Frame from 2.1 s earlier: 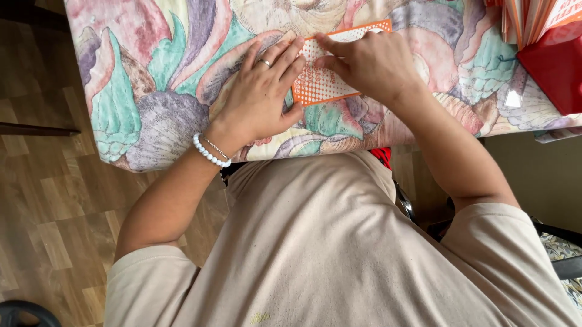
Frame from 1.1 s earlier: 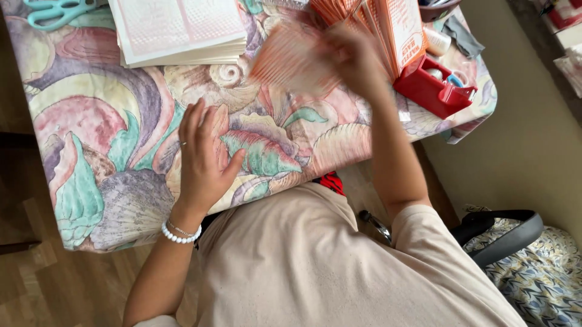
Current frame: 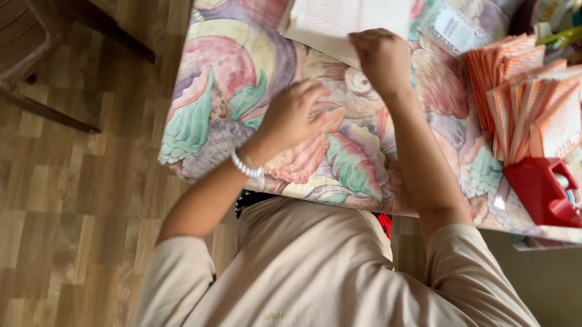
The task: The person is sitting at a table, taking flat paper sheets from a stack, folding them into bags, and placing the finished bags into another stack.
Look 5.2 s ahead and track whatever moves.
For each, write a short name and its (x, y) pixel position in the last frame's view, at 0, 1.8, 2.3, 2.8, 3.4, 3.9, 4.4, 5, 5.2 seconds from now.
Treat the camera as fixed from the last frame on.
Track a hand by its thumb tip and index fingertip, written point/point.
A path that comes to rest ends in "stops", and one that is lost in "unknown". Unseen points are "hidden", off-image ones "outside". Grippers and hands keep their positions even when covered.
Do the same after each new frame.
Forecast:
bunch of white paper sheets with orange print: (350, 14) (364, 27) (365, 26) (380, 5) (418, 98) (389, 103) (410, 119) (424, 101) (425, 88)
left hand: (323, 107)/(327, 96) (346, 30)/(345, 34) (355, 25)/(350, 26) (383, 9)/outside (358, 88)/(362, 93) (361, 113)/(360, 111) (373, 111)/(357, 127) (397, 96)/(398, 81) (395, 80)/(390, 53)
right hand: (353, 39)/(352, 41) (373, 29)/(378, 22) unknown

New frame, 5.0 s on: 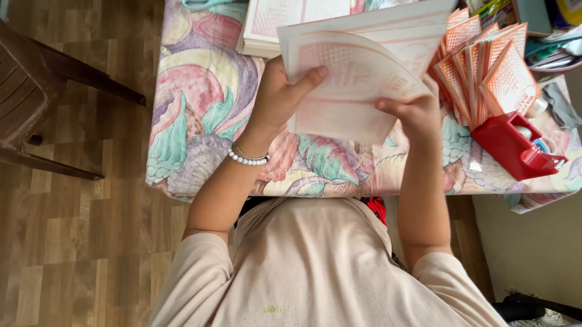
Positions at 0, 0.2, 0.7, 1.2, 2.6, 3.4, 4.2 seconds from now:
bunch of white paper sheets with orange print: (359, 74) (359, 63) (356, 75) (349, 84) (346, 83) (351, 94) (345, 98)
left hand: (327, 71)/(327, 60) (324, 59)/(315, 38) (315, 74)/(308, 54) (315, 78)/(313, 62) (312, 81)/(314, 73) (345, 73)/(343, 29) (293, 96)/(297, 91)
right hand: (379, 103)/(390, 83) (372, 89)/(379, 87) (371, 96)/(377, 90) (372, 96)/(380, 86) (372, 91)/(379, 88) (379, 83)/(404, 53) (378, 97)/(398, 86)

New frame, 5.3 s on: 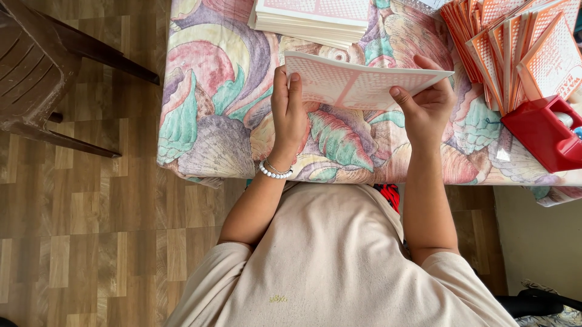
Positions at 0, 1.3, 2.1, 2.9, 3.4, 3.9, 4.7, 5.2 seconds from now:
bunch of white paper sheets with orange print: (355, 84) (355, 86) (372, 123) (356, 124) stops
left hand: (294, 75)/(298, 88) (299, 80)/(303, 90) (305, 120)/(299, 108) (303, 86)/(310, 85) (304, 87)/(310, 89) (308, 91)/(317, 87) (299, 93)/(312, 88) (307, 89)/(311, 92)
right hand: (393, 88)/(416, 62) (398, 75)/(445, 41) (383, 70)/(378, 76) (344, 83)/(342, 83) (361, 80)/(357, 79) (395, 80)/(377, 84) (342, 85)/(333, 87) (332, 88)/(343, 95)

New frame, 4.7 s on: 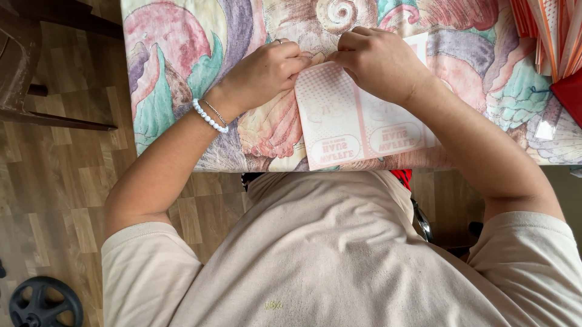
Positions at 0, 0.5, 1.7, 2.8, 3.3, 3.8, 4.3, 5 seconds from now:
left hand: (292, 71)/(308, 66) (301, 68)/(306, 71) (293, 74)/(303, 67) (294, 72)/(293, 78) (309, 91)/(327, 53) (316, 91)/(326, 60) (319, 84)/(333, 58) (319, 86)/(346, 54)
right hand: (346, 57)/(334, 60) (333, 64)/(348, 70) (336, 66)/(339, 69) (333, 71)/(324, 69) (344, 66)/(340, 63) (363, 58)/(369, 65) (357, 64)/(351, 63) (374, 57)/(378, 57)

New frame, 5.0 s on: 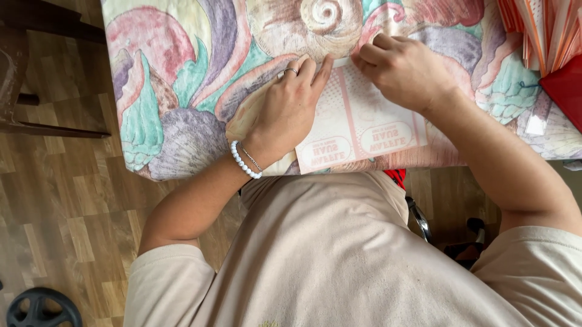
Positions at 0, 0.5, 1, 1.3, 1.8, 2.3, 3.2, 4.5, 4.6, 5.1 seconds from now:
bunch of white paper sheets with orange print: (350, 113) (351, 112) (354, 111) (355, 107) (354, 108) (353, 105) (353, 103) (350, 107) (350, 108) (389, 81)
left hand: (306, 91)/(332, 58) (323, 91)/(335, 64) (325, 88)/(348, 59) (342, 85)/(340, 77) (338, 82)/(358, 55) (342, 72)/(361, 52) (343, 70)/(370, 46) (349, 55)/(364, 45) (352, 54)/(364, 40) (338, 50)/(342, 37)
right hand: (361, 61)/(365, 61) (359, 59)/(372, 66) (373, 58)/(371, 61) (387, 49)/(386, 53) (396, 51)/(390, 58) (404, 44)/(398, 50) (396, 47)/(398, 47) (503, 28)/(492, 3) (495, 40)/(491, 17) (517, 116)/outside

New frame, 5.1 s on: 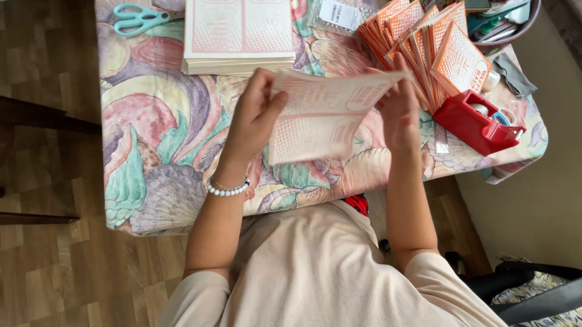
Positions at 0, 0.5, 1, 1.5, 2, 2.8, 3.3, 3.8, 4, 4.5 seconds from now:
bunch of white paper sheets with orange print: (323, 114) (301, 119) (310, 130) (313, 125) (316, 154) (304, 152) (292, 126) (293, 110) (291, 110) (314, 158)
left hand: (284, 96)/(285, 88) (246, 121)/(261, 120) (248, 130)/(265, 129) (255, 129)/(272, 129) (263, 144)/(261, 167) (256, 123)/(250, 113) (244, 108)/(244, 96) (227, 102)/(224, 88) (226, 102)/(223, 88) (251, 127)/(245, 105)
right hand: (407, 124)/(397, 58) (312, 121)/(331, 89) (319, 134)/(341, 101) (325, 129)/(353, 88) (264, 123)/(265, 84) (255, 126)/(251, 114) (328, 85)/(328, 26) (322, 109)/(334, 77) (320, 109)/(334, 92) (327, 135)/(341, 93)

